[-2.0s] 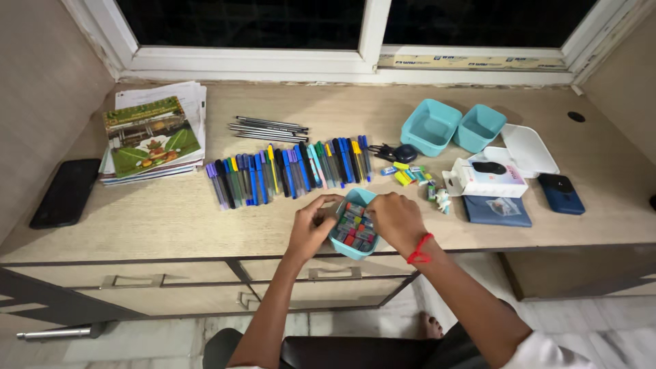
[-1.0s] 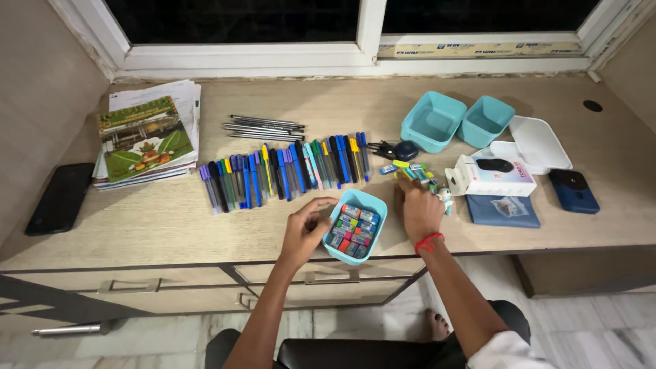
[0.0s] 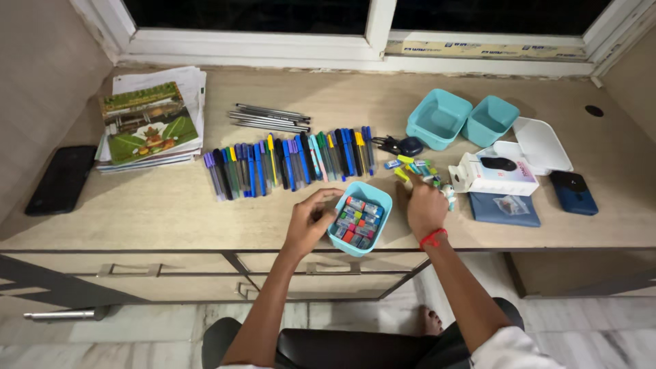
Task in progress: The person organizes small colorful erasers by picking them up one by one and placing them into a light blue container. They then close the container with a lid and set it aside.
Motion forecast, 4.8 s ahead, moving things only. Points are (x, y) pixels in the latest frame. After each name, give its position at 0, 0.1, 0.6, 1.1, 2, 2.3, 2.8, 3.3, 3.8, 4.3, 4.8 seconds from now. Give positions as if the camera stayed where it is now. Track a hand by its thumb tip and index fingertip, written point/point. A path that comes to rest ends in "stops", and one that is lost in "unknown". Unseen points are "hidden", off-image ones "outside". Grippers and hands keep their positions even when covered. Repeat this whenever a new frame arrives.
yellow eraser: (402, 175) (400, 176) (368, 207) (349, 207) stops
blue and white eraser: (393, 164) (393, 164) (393, 164) (393, 164) (393, 164) (393, 164) (389, 164) (394, 184) (368, 210) stops
right hand: (400, 184)/(408, 171) (404, 186)/(407, 173) (379, 213)/(378, 204) (360, 217)/(359, 210) (355, 212)/(356, 208) (399, 190)/(400, 183) (403, 169)/(393, 157) (395, 192)/(397, 185) (371, 215)/(372, 208) (364, 218)/(369, 213) (405, 178)/(411, 158)

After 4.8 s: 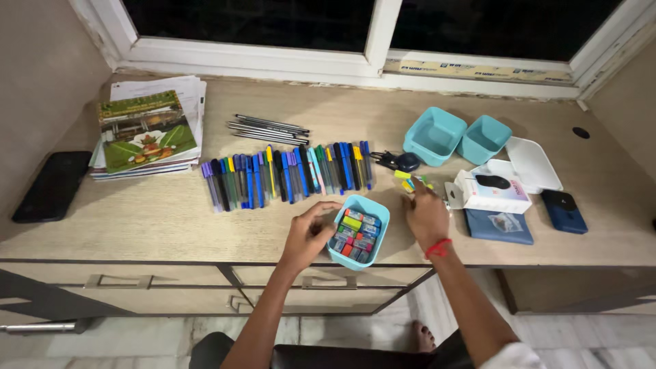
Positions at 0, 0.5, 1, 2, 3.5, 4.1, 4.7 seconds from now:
yellow eraser with teal sleeve: (408, 186) (409, 207) (343, 224) stops
teal and green eraser: (420, 186) (420, 186) (420, 186) (422, 185) (364, 223) (358, 226) (360, 228)
right hand: (406, 197)/(412, 176) (402, 209)/(403, 200) (351, 229)/(351, 218) (419, 189)/(425, 182) (361, 228)/(359, 219) (371, 228)/(365, 229) (419, 205)/(422, 201)

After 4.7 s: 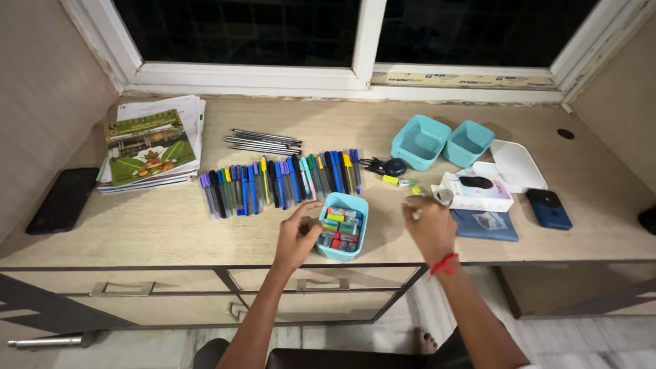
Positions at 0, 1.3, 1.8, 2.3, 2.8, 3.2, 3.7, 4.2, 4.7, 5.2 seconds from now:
green eraser with gray sleeve: (416, 213) (352, 219) (329, 230) stops
yellow eraser with printed sleeve: (417, 191) (417, 191) (417, 191) (417, 191) (417, 191) (411, 194) (404, 199) (348, 232) stops
right hand: (404, 205)/(407, 200) (361, 229)/(360, 219) (340, 232)/(334, 227) (339, 229)/(335, 228) (353, 224)/(347, 220) (413, 201)/(414, 190) (408, 202)/(401, 186) (353, 235)/(343, 226) (351, 234)/(346, 233) (345, 231)/(347, 230)

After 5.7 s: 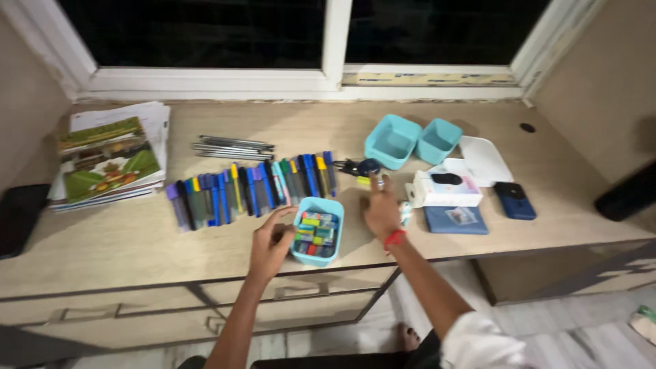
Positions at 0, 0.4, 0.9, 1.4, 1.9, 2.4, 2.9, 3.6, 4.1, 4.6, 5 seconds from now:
green eraser with white sleeve: (380, 183) (366, 197) (345, 216) (319, 240) (301, 242) stops
neon yellow eraser: (364, 180) (364, 180) (364, 180) (364, 180) (364, 180) (364, 180) (364, 180) (364, 178) (353, 189) (319, 233) (317, 236)
right hand: (366, 199)/(375, 170) (374, 191)/(382, 167) (374, 216)/(363, 199) (322, 245)/(315, 235) (312, 246)/(309, 241) (312, 246)/(310, 243) (329, 212)/(326, 207) (361, 188)/(368, 177) (361, 197)/(360, 185) (330, 239)/(328, 233) (330, 243)/(328, 236)

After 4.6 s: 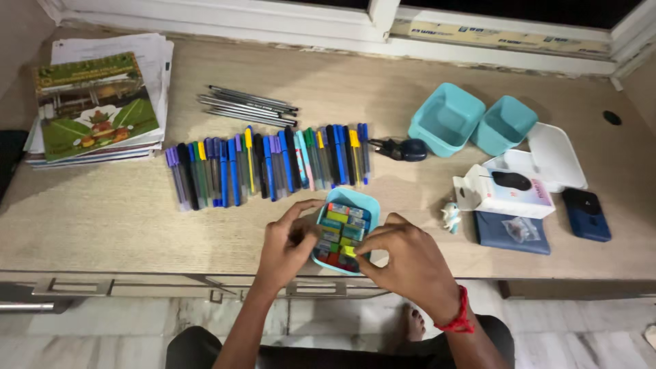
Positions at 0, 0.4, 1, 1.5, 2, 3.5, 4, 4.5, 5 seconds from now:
right hand: (363, 261)/(361, 253) (360, 261)/(358, 251) (354, 254)/(351, 251) (354, 247)/(352, 249) (360, 255)/(357, 254) (356, 237)/(343, 233) (357, 226)/(348, 231) (353, 237)/(338, 230) (350, 234)/(334, 230)

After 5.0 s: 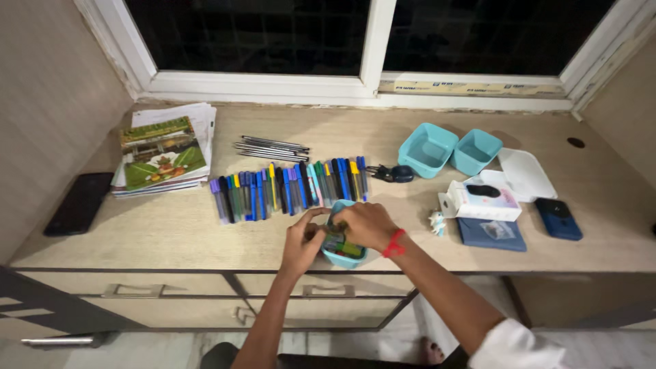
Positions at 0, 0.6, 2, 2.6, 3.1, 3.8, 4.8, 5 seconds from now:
white container lid: (526, 174) (526, 174) (526, 174) (526, 174) (526, 174) (570, 158) (356, 230) (354, 228)
left hand: (322, 230)/(327, 212) (332, 230)/(326, 204) (335, 228)/(329, 207) (336, 222)/(329, 207) (337, 223)/(330, 208) (336, 222)/(329, 206) (336, 231)/(328, 207) (335, 229)/(327, 206)
right hand: (351, 229)/(338, 227) (391, 238)/(395, 214) (397, 242)/(395, 225) (535, 204)/(531, 191) (527, 201)/(516, 185) (603, 178)/(583, 189) (374, 223)/(372, 209) (373, 221)/(373, 204)

